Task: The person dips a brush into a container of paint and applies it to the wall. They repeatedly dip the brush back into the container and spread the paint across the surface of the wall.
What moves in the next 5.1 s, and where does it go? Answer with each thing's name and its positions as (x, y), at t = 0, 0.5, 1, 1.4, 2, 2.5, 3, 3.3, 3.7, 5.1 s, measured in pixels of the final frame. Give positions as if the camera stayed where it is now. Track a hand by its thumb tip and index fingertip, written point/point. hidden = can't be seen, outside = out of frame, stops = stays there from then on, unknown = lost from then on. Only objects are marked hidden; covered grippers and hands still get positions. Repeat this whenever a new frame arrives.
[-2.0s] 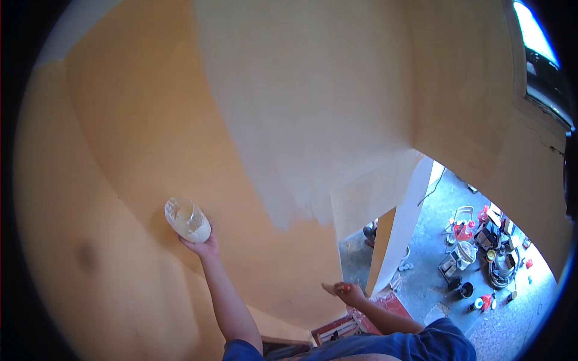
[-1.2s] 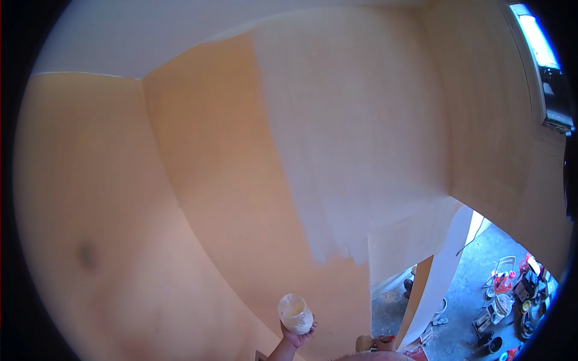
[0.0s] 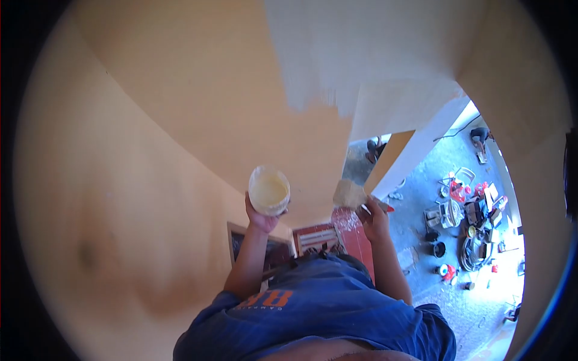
clear plastic paint container: (269, 190) (271, 215) (286, 215) (284, 207) (281, 211) (273, 213) (268, 211) (263, 212) (264, 212) (278, 196)
paintbrush with red-tipped handle: (359, 199) (352, 200) (321, 216) (303, 219) (291, 207) (280, 207) (275, 204) (271, 206) (273, 206) (304, 176)
left hand: (245, 191)/(271, 178) (238, 203)/(275, 189) (254, 200)/(284, 194) (246, 209)/(281, 195) (252, 221)/(283, 193) (250, 219)/(280, 194) (246, 217)/(277, 191) (245, 219)/(272, 190) (245, 218)/(272, 190) (251, 212)/(279, 182)
right hand: (371, 199)/(370, 197) (369, 205)/(367, 195) (339, 232)/(344, 217) (315, 233)/(312, 222) (297, 214)/(292, 204) (281, 212)/(280, 201) (273, 208)/(277, 198) (268, 211)/(274, 201) (269, 212)/(275, 201) (320, 188)/(327, 172)

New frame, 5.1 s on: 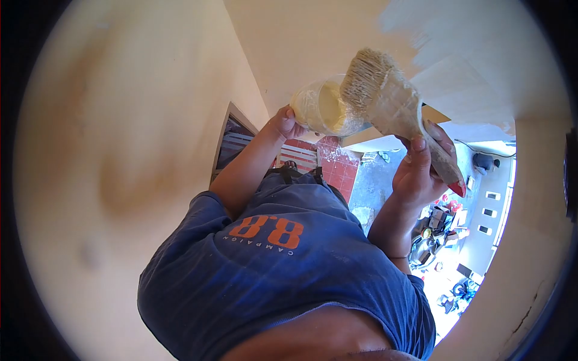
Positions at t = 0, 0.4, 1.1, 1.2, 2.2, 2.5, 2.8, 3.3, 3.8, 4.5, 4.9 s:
clear plastic paint container: (325, 106) (323, 108) (318, 109) (315, 110) (321, 112) (324, 111) (323, 107) (328, 112) (326, 115) (331, 122) (327, 121)
paintbrush with red-tipped handle: (401, 113) (395, 106) (383, 118) (378, 117) (388, 122) (397, 121) (410, 125) (405, 127) (399, 132) (395, 133) (395, 140)
left hand: (288, 110)/(329, 92) (283, 111)/(328, 91) (278, 116)/(322, 99) (276, 115)/(321, 97) (289, 113)/(331, 102) (297, 103)/(336, 102) (299, 92)/(339, 107) (301, 87)/(350, 105) (296, 86)/(349, 106) (302, 93)/(348, 101) (300, 89)/(347, 101)
right hand: (416, 138)/(427, 127) (417, 139)/(425, 122) (406, 142)/(409, 127) (402, 143)/(407, 126) (403, 138)/(404, 126) (415, 137)/(416, 126) (429, 139)/(422, 129) (421, 141)/(419, 129) (415, 143)/(414, 131) (410, 151)/(415, 138) (410, 157)/(413, 146)

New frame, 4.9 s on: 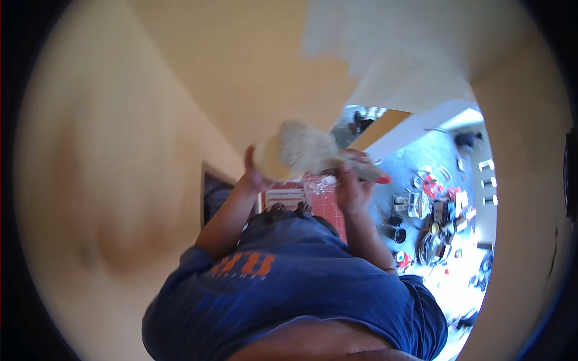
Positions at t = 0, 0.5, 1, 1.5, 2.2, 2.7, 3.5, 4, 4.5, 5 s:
clear plastic paint container: (275, 158) (264, 164) (264, 162) (268, 162) (274, 161) (272, 162) (269, 159) (268, 155) (254, 42) outside
paintbrush with red-tipped handle: (323, 155) (312, 160) (313, 157) (314, 155) (318, 155) (318, 155) (310, 145) (312, 135) outside hidden
left hand: (244, 139)/(288, 136) (245, 146)/(284, 144) (244, 145)/(281, 142) (242, 144)/(283, 141) (244, 144)/(287, 141) (243, 145)/(286, 141) (239, 146)/(284, 145) (235, 141)/(284, 139) (213, 58)/(259, 39) outside
right hand: (341, 165)/(342, 154) (329, 166)/(328, 157) (327, 165)/(326, 154) (325, 164)/(328, 155) (333, 162)/(338, 154) (330, 163)/(339, 155) (331, 147)/(334, 140) (331, 135)/(330, 131) (414, 19)/(402, 11) unknown

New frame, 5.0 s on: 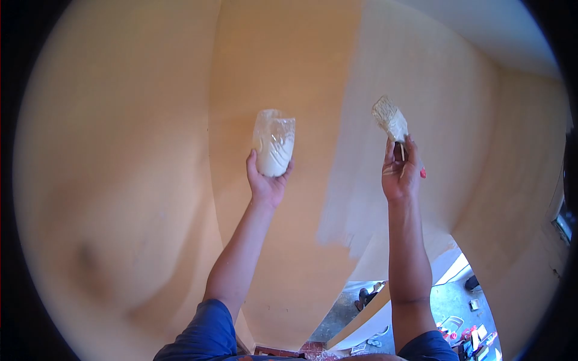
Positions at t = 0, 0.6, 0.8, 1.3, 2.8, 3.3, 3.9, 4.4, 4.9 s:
clear plastic paint container: (274, 143) (279, 117) (275, 119) (280, 120) (281, 115) stops
paintbrush with red-tipped handle: (396, 128) (411, 86) (405, 56) (393, 10) outside (391, 12) (385, 59) (384, 66) (392, 3)
left hand: (249, 151)/(273, 144) (260, 126)/(274, 120) (263, 127)/(273, 121) (262, 128)/(280, 120) (259, 126)/(282, 116) (257, 127)/(283, 115) stops
right hand: (411, 139)/(404, 136) (419, 92)/(418, 89) (413, 60)/(414, 55) (395, 15)/(393, 6) outside (394, 17)/(389, 9) (389, 61)/(384, 54) (389, 71)/(384, 61) (395, 8)/outside

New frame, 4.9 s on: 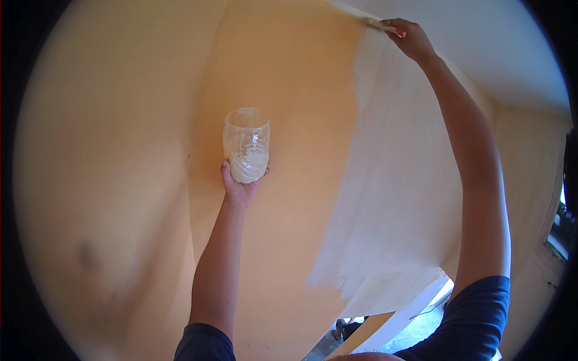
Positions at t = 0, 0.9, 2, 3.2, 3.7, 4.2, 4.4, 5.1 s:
paintbrush with red-tipped handle: (385, 27) (362, 126) (374, 61) (379, 99) (352, 185) (337, 222) (339, 209) (332, 232)
right hand: (388, 33)/(384, 23) (364, 130)/(360, 121) (374, 74)/(369, 63) (378, 113)/(372, 101) (355, 188)/(351, 180) (346, 226)/(334, 218) (342, 214)/(336, 207) (338, 235)/(330, 227)

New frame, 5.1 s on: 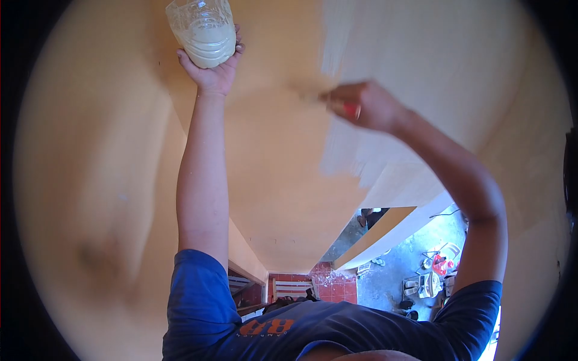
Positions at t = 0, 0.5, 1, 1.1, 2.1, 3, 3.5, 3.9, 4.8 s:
clear plastic paint container: (203, 32) (203, 35) (203, 35) (202, 34) (206, 37) (208, 48) (209, 30) (212, 33) (215, 32)
paintbrush with red-tipped handle: (330, 102) (333, 94) (368, 31) (348, 41) (326, 140) (332, 89) outside hidden outside
right hand: (337, 105)/(327, 95) (344, 104)/(329, 92) (359, 33)/(349, 18) (357, 54)/(345, 39) (336, 148)/(325, 140) (341, 104)/(328, 91) (384, 11)/outside unknown

